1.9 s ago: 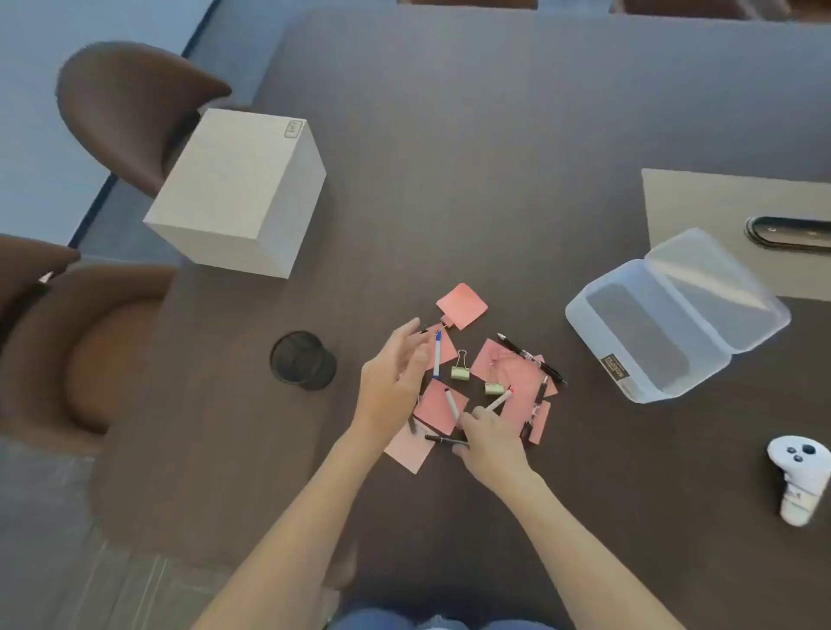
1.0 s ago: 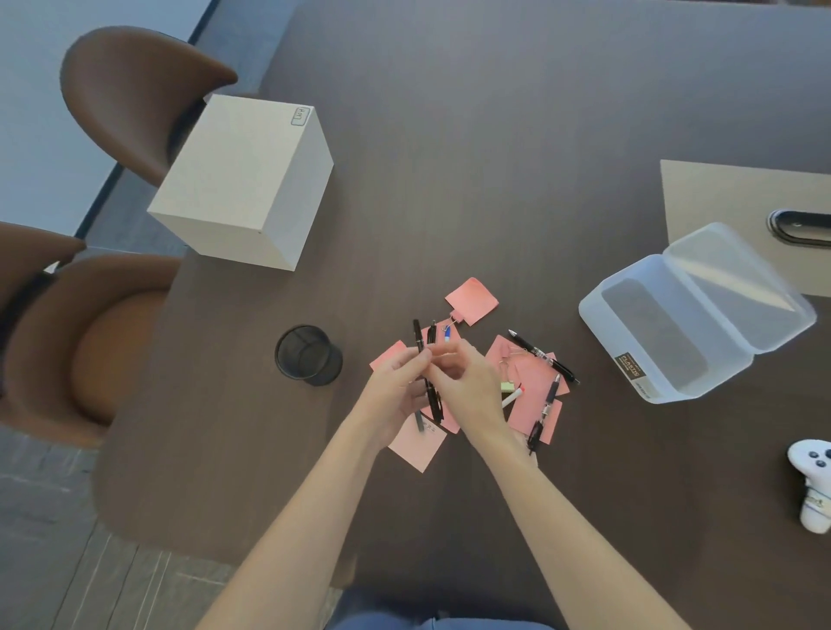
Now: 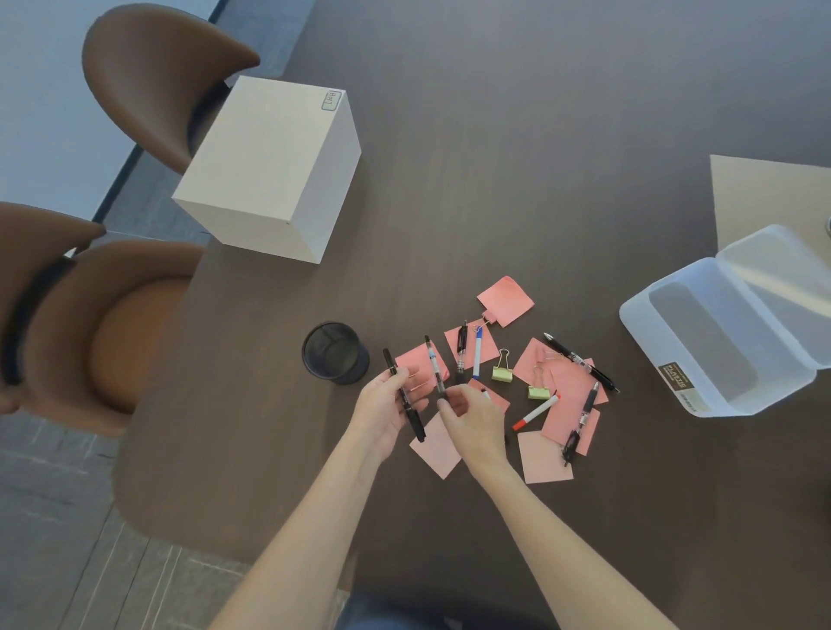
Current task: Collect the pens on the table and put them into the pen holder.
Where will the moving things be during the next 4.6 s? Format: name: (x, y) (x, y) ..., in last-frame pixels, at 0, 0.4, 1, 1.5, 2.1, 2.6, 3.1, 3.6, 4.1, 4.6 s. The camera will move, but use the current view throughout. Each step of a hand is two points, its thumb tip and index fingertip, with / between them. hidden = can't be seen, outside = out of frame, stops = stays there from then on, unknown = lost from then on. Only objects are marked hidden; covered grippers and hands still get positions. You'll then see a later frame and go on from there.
black marker pen: (404, 395) (423, 384) (412, 385) (442, 373) (498, 368) hidden hidden hidden hidden hidden
black and clear pen: (435, 368) (425, 371) (410, 367) (449, 359) hidden hidden hidden hidden hidden hidden
black and clear pen: (580, 364) (580, 364) (580, 364) (580, 364) (578, 343) (522, 343) (513, 369) hidden hidden hidden
black and clear pen: (580, 422) (580, 422) (580, 422) (580, 422) (580, 422) (580, 422) (586, 417) (520, 342) hidden hidden
bunch of black pens: hidden hidden hidden hidden hidden (505, 338) (504, 374) (498, 366) (403, 331) (290, 328)
left hand: (405, 374)/(418, 374) (437, 375)/(439, 362) (421, 370)/(422, 361) (456, 358)/(457, 349) (511, 355)/(512, 345) (527, 345)/(530, 337) (515, 361)/(518, 350) (514, 336)/(520, 344) (423, 333)/(419, 323) (313, 319)/(298, 308)
right hand: (441, 400)/(440, 396) (441, 395)/(434, 397) (457, 374)/(460, 370) (479, 375)/(478, 376) (602, 360)/(599, 359) (521, 380)/(522, 377) (576, 427)/(591, 422) (516, 368)/(517, 357) (426, 351)/(422, 345) (328, 333)/(325, 344)

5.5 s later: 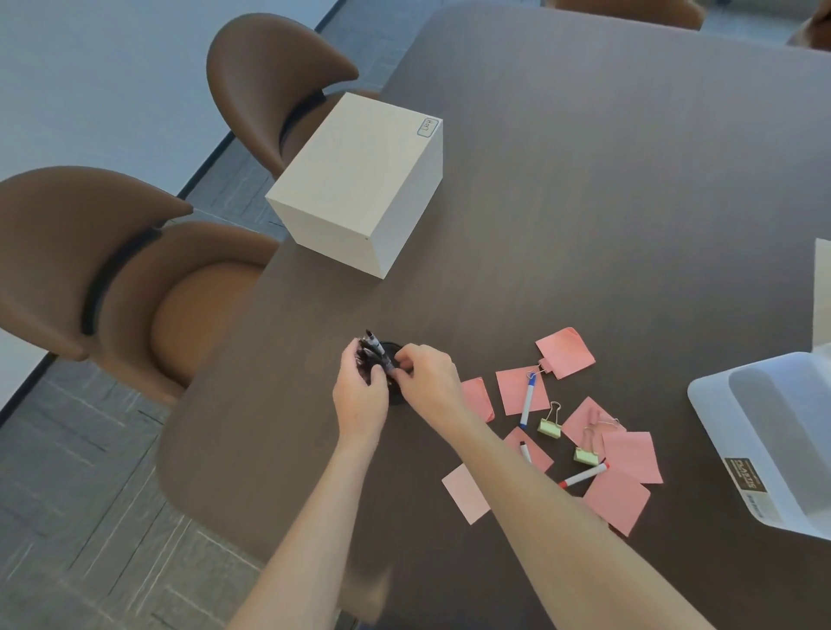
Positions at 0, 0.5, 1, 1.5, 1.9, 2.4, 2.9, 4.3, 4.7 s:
white marker with black cap: (526, 453) (529, 453) (533, 453) (532, 462) (534, 460) (539, 461) (503, 438) (375, 335) (388, 366)
white marker with red cap: (583, 475) (583, 475) (583, 475) (573, 481) (566, 486) (546, 441) (499, 434) (374, 342) (381, 367)
white marker with blue cap: (528, 399) (528, 399) (528, 399) (528, 399) (528, 399) (528, 399) (531, 398) (385, 338) (396, 366)
left hand: (373, 371)/(359, 340) (439, 381)/(454, 364) (506, 424)/(516, 436) (543, 435)/(553, 436) (542, 432)/(550, 431) (541, 423)/(554, 424) (499, 413)/(510, 415) (387, 344)/(391, 339) (393, 370)/(392, 353)
right hand: (397, 370)/(396, 362) (512, 420)/(520, 421) (537, 456)/(539, 455) (561, 459)/(558, 446) (576, 483)/(569, 476) (544, 432)/(550, 431) (539, 395)/(539, 395) (393, 347)/(385, 340) (401, 368)/(396, 371)

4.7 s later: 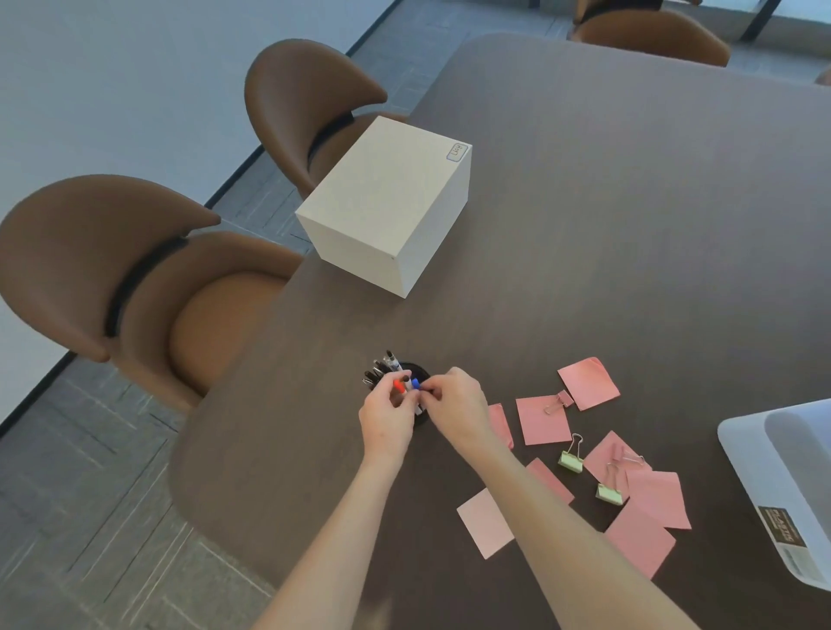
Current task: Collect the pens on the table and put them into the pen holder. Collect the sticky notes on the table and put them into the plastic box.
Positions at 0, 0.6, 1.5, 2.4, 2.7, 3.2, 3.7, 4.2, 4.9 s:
pink sticky note: (640, 539) (640, 539) (623, 533) (568, 493) (555, 493) hidden hidden hidden hidden
pale pink sticky note: (650, 584) (650, 584) (650, 584) (626, 568) (615, 575) (621, 508) (597, 505) (596, 507) hidden
pink sticky note: (658, 499) (658, 499) (658, 499) (658, 499) (658, 499) (658, 499) (648, 503) (640, 525) (486, 455)
left hand: (413, 392)/(413, 374) (414, 385)/(421, 367) (592, 492)/(601, 488) (594, 492)/(602, 473) (583, 486)/(590, 475) (611, 488)/(590, 476) (584, 489)/(591, 470) (598, 475)/(587, 470) (503, 467)/(506, 429)
right hand: (421, 390)/(416, 393) (456, 386)/(449, 386) (652, 564)/(661, 538) (615, 564)/(620, 529) (618, 567)/(617, 561) (620, 518)/(623, 516) (652, 523)/(666, 475) (646, 516)/(643, 504) (536, 521)/(550, 497)

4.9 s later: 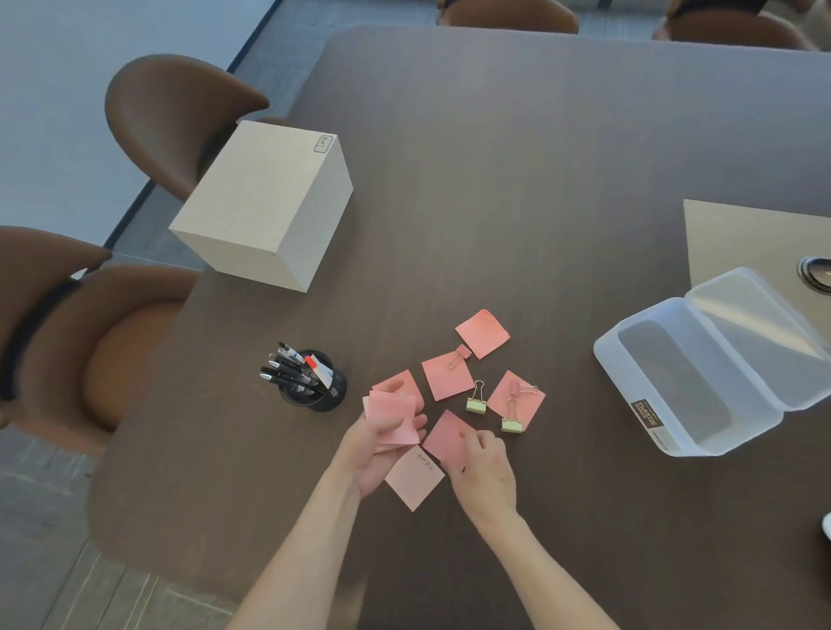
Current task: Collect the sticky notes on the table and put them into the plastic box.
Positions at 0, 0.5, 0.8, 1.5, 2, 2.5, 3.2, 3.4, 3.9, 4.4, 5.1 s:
pink sticky note: (391, 417) (395, 436) (391, 440) hidden hidden hidden hidden hidden hidden hidden hidden
pink sticky note: (449, 439) (449, 439) (451, 451) (373, 428) (361, 426) hidden hidden hidden hidden hidden hidden
pale pink sticky note: (414, 478) (414, 478) (414, 478) (414, 478) (407, 462) (387, 424) (364, 425) (360, 420) hidden hidden hidden
pink sticky note: (400, 388) (400, 388) (400, 388) (400, 388) (400, 388) (400, 388) (397, 396) (406, 413) (389, 407) (382, 406) (398, 407)
pink sticky note: (448, 375) (448, 375) (448, 375) (448, 375) (448, 375) (448, 375) (448, 375) (448, 375) (448, 375) (435, 373) (414, 379)
left hand: (404, 422)/(406, 389) (400, 420)/(413, 406) (402, 421)/(406, 412) (381, 411)/(393, 401) (371, 407)/(378, 400) (394, 399)/(403, 392) (366, 434)/(376, 398) (363, 433)/(373, 395) (397, 378)/(403, 384) (380, 407)/(390, 382) (394, 360)/(412, 374)
right hand: (450, 465)/(461, 441) (448, 480)/(467, 441) (469, 434)/(463, 435) (420, 425)/(410, 418) (426, 442)/(419, 440) (412, 414)/(408, 407) (417, 407)/(407, 381) (418, 405)/(415, 399) (399, 399)/(401, 400) (432, 406)/(458, 375) (430, 384)/(433, 365)

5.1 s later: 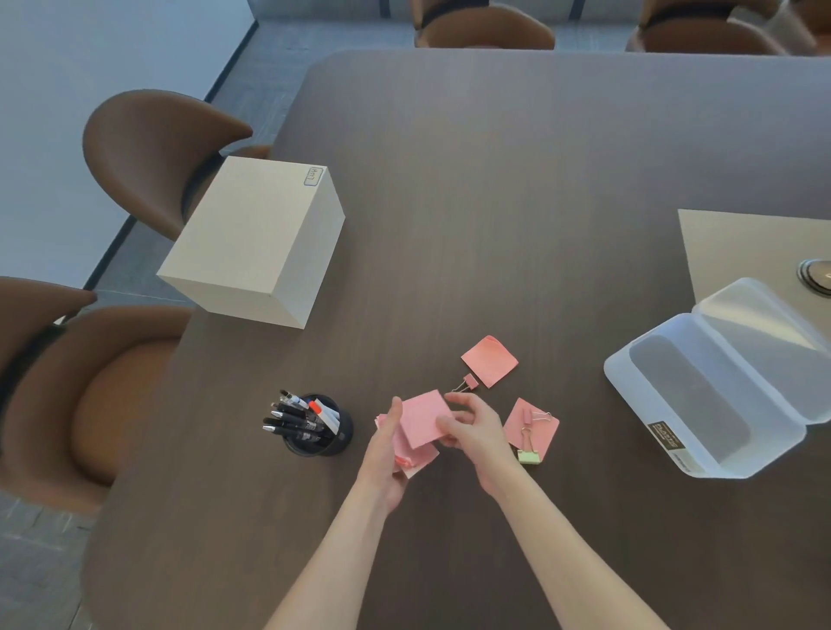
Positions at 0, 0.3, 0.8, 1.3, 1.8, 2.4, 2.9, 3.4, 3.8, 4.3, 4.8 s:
pink sticky note: (425, 418) (431, 424) (449, 427) (457, 427) hidden hidden hidden hidden hidden hidden hidden
pink sticky note: (531, 429) (531, 429) (524, 426) (550, 407) (457, 418) (430, 417) (441, 409) hidden hidden hidden hidden
salmon pink sticky note: (490, 361) (490, 361) (490, 361) (490, 361) (490, 361) (477, 365) (467, 372) (464, 405) (492, 397) (615, 380) (688, 363)
left hand: (403, 401)/(422, 412) (446, 430)/(446, 402) (451, 435)/(455, 412) (464, 422)/(465, 412) (476, 417)/(478, 410) (440, 409)/(441, 391) (449, 368)/(455, 379) (473, 404)/(482, 384) (508, 414)/(526, 401) (610, 399)/(633, 389) (689, 384)/(691, 370)
right hand: (442, 422)/(443, 401) (444, 431)/(442, 421) (555, 451)/(552, 413) (582, 416)/(568, 406) (478, 430)/(471, 422) (497, 390)/(503, 346) (476, 385)/(488, 365) (460, 420)/(469, 390) (482, 417)/(499, 384) (647, 383)/(653, 368) (700, 384)/(700, 377)

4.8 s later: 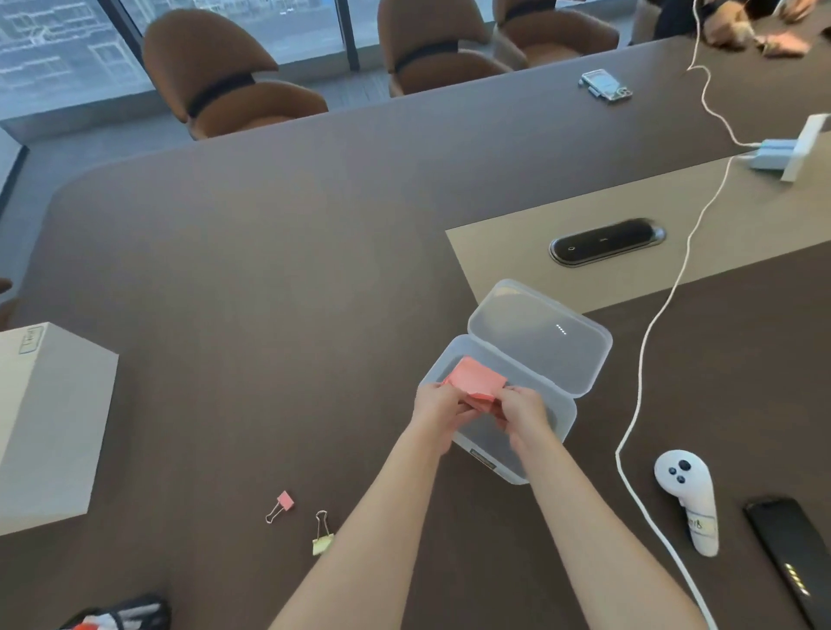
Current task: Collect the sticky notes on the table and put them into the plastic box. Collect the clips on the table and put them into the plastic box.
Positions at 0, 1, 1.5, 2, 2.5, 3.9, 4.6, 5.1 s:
salmon pink sticky note: (475, 382) (460, 376) (459, 384) stops
green binder clip: (353, 562) (353, 562) (353, 562) (364, 566) (301, 579) (273, 594) (260, 582) (255, 595)
green binder clip: (322, 543) (322, 543) (322, 543) (322, 543) hidden (312, 535) (263, 574) (258, 585)
pink binder clip: (295, 559) (295, 559) (295, 559) (295, 559) hidden (233, 605) (213, 591) (204, 600)
left hand: (468, 412)/(473, 392) (421, 387)/(432, 376) (286, 521)/(296, 504) (281, 565)/(292, 550) (293, 558)/(311, 544) (265, 566)/(277, 556) (266, 564)/(265, 544) (255, 573)/(257, 556)
right hand: (488, 400)/(485, 394) (468, 368)/(470, 378) (332, 579)/(364, 526) (363, 569)/(376, 540) (304, 576)/(297, 561) (305, 536)/(315, 506) (285, 524)/(266, 524) (270, 522)/(266, 517)

